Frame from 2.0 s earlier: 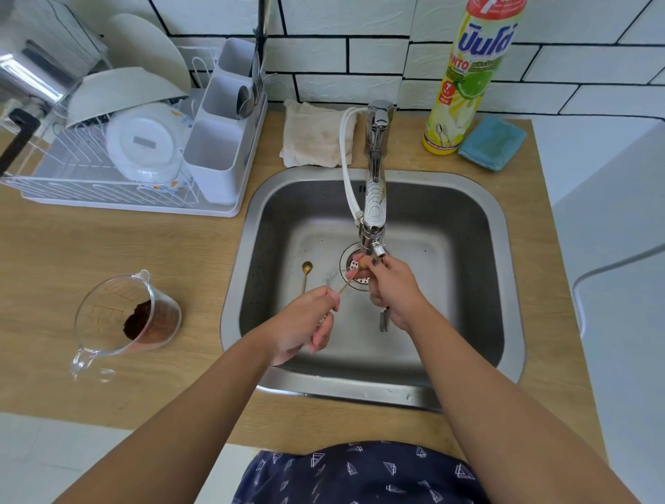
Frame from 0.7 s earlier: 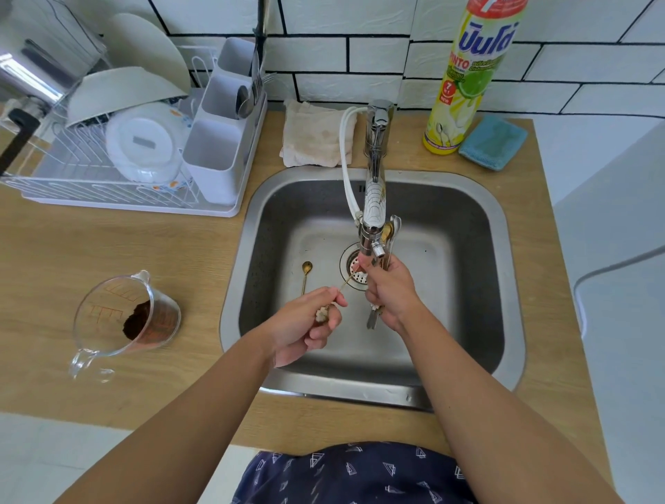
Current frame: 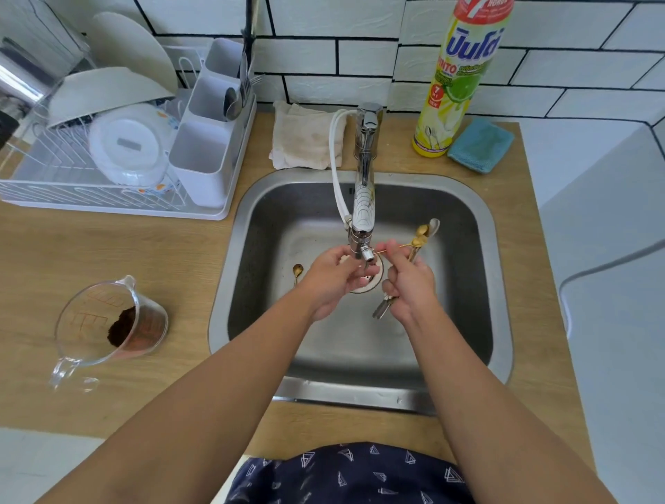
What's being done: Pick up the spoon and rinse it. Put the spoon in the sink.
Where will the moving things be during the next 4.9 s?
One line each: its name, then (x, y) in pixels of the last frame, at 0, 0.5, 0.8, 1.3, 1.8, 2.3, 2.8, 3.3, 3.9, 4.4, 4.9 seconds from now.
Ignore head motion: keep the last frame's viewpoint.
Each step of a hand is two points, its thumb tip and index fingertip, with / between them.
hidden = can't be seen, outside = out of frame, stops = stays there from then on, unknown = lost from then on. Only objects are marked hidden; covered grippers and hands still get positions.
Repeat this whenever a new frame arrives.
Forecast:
bunch of gold and silver spoons: (406, 268) (406, 268) (413, 263) (400, 268) (377, 279) (364, 295) (367, 292) (364, 273) (381, 279) (406, 288) (400, 286)
small gold spoon: (389, 249) (384, 252) (389, 246) (379, 254) (348, 277) (338, 286) (362, 282) (368, 273) hidden hidden hidden
small gold spoon: (295, 284) (295, 284) (295, 284) (295, 284) (295, 284) (295, 284) (295, 284) (295, 284) (295, 284) (296, 278) (347, 282)
left hand: (361, 257)/(368, 256) (360, 262)/(366, 264) (353, 261)/(366, 254) (353, 253)/(357, 269) (344, 285)/(349, 295) (331, 292)/(326, 312) (345, 288)/(360, 291) (356, 273)/(369, 290) (365, 292)/(362, 298) (291, 294)/(289, 286) (346, 283)/(348, 288)
right hand: (385, 244)/(387, 250) (386, 246)/(390, 254) (390, 237)/(390, 246) (378, 242)/(375, 250) (355, 263)/(354, 263) (344, 265)/(343, 268) (360, 264)/(349, 273) (360, 246)/(339, 255) (381, 261)/(368, 278) (401, 264)/(402, 276) (370, 267)/(373, 263)

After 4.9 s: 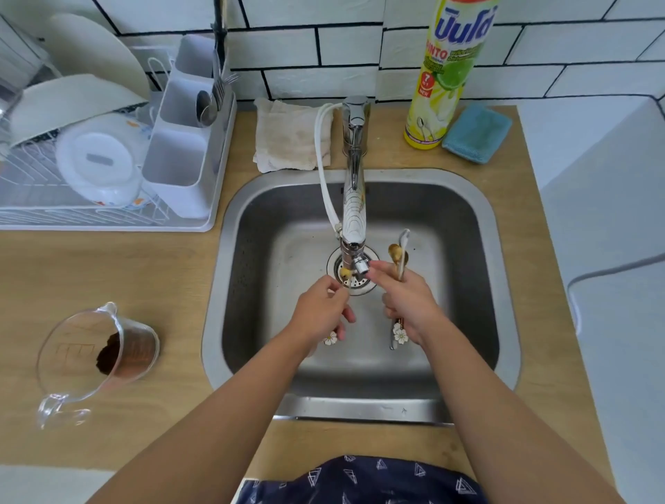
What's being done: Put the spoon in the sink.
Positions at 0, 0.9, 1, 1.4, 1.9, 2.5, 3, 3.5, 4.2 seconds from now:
bunch of gold and silver spoons: (399, 289) (378, 288) (375, 290) (370, 294) (374, 287) (381, 277) (374, 288) (417, 269) (390, 281)
small gold spoon: (340, 301) (334, 299) (331, 299) (329, 297) (331, 299) (332, 304) (332, 309) (383, 264) (350, 286)
left hand: (343, 290)/(346, 295) (341, 292)/(344, 307) (337, 291)/(340, 306) (334, 291)/(340, 305) (331, 292)/(336, 311) (334, 290)/(340, 307) (332, 302)/(342, 313) (357, 264)/(362, 265) (335, 293)/(337, 308)
right hand: (367, 271)/(370, 266) (352, 260)/(346, 264) (344, 264)/(341, 267) (339, 266)/(337, 268) (351, 262)/(344, 274) (361, 256)/(353, 260) (346, 267)/(344, 268) (406, 243)/(396, 245) (362, 263)/(359, 262)

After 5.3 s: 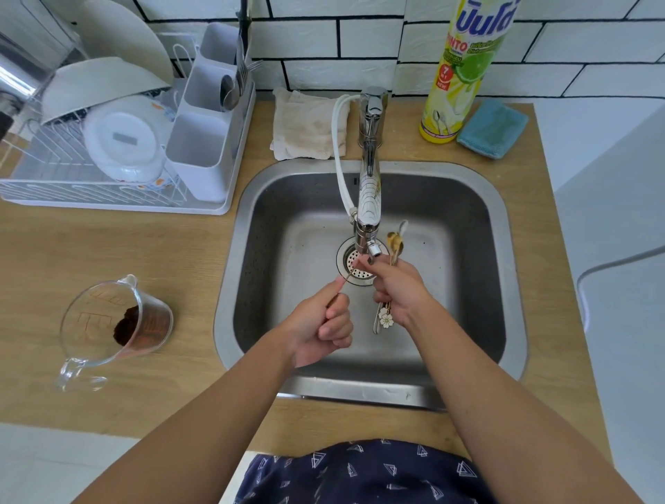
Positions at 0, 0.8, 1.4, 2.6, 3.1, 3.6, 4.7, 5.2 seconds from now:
bunch of gold and silver spoons: (390, 277) (383, 272) (386, 276) (383, 274) (437, 261) (403, 265) (363, 274) (343, 292)
small gold spoon: (346, 280) (342, 283) (346, 283) (338, 283) (398, 245) (372, 263) hidden hidden
left hand: (347, 277)/(333, 316) (335, 291)/(337, 303) (339, 294)/(336, 303) (330, 291)/(337, 306) (367, 249)/(376, 260) (364, 271)/(364, 289) (362, 298)/(365, 302) (348, 305)/(350, 318)
right hand: (358, 261)/(367, 263) (361, 252)/(357, 257) (364, 269)/(359, 249) (361, 252)/(355, 257) (422, 231)/(419, 238) (382, 240)/(383, 248) (350, 249)/(343, 271) (356, 261)/(354, 255)

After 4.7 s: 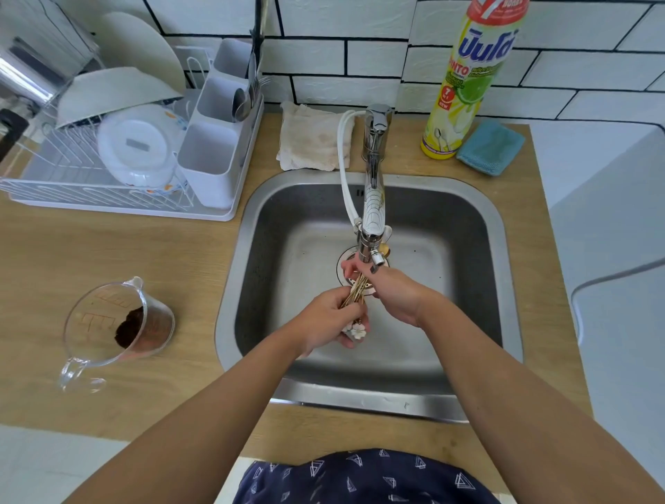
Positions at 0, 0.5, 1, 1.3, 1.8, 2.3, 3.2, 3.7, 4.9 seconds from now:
bunch of gold and silver spoons: (364, 283) (344, 300) (343, 293) (345, 297) (345, 296) (346, 304) (342, 301) (337, 303) (411, 254)
left hand: (363, 306)/(365, 310) (349, 313)/(351, 325) (349, 306)/(348, 322) (348, 310)/(347, 327) (343, 307)/(344, 326) (344, 311)/(347, 329) (338, 313)/(348, 327) (337, 300)/(345, 320) (386, 248)/(385, 261)
right hand: (352, 258)/(345, 280) (357, 270)/(355, 264) (367, 263)/(354, 267) (365, 269)/(360, 274) (359, 273)/(356, 275) (354, 270)/(362, 281) (361, 259)/(353, 250) (344, 276)/(349, 266) (434, 239)/(435, 237)

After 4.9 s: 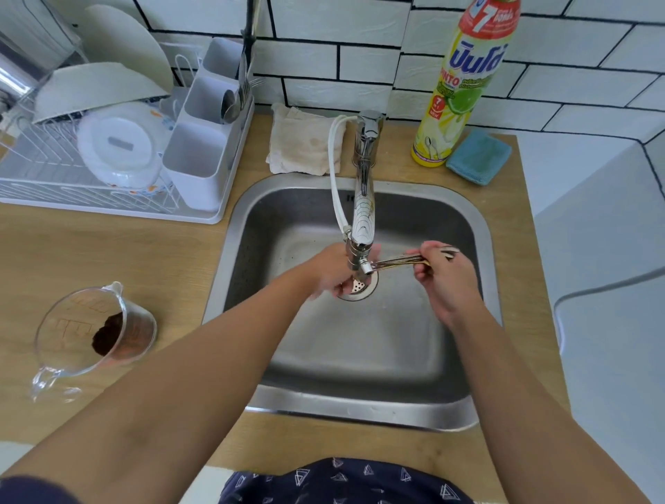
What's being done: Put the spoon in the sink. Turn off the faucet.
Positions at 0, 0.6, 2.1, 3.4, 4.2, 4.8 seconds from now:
bunch of gold and silver spoons: (400, 262) (321, 293) (279, 295) (273, 252) (283, 263) (278, 254)
left hand: (375, 255)/(374, 268) (324, 309)/(313, 322) (280, 301)/(275, 321) (281, 267)/(279, 283) (281, 284)/(281, 293) (281, 271)/(278, 283)
right hand: (423, 247)/(424, 246) (342, 263)/(334, 266) (396, 230)/(397, 216) (422, 261)/(427, 264) (398, 287)/(400, 279) (408, 274)/(417, 281)

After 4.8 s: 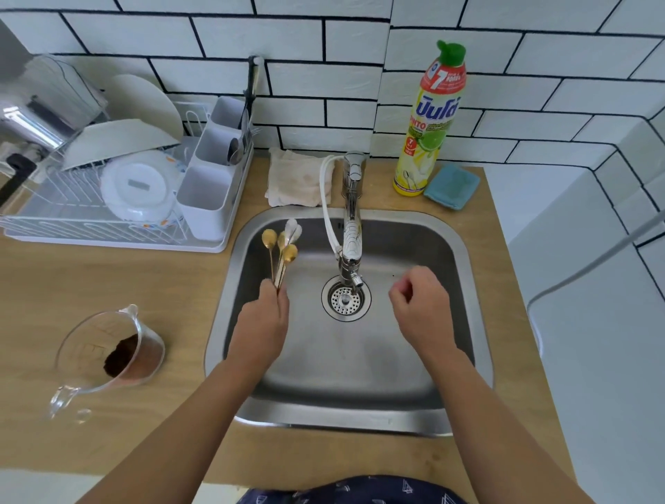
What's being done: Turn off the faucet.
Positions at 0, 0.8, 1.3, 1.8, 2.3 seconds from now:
bunch of gold and silver spoons: (277, 275) (355, 316) (366, 317) (445, 258) (233, 156)
left hand: (281, 290)/(278, 302) (331, 308)/(334, 349) (287, 283)/(314, 298) (212, 225)/(251, 232) (145, 132)/(181, 152)
right hand: (396, 289)/(404, 294) (362, 295)/(348, 308) (370, 302)/(351, 312) (456, 233)/(424, 251) (225, 142)/(216, 163)

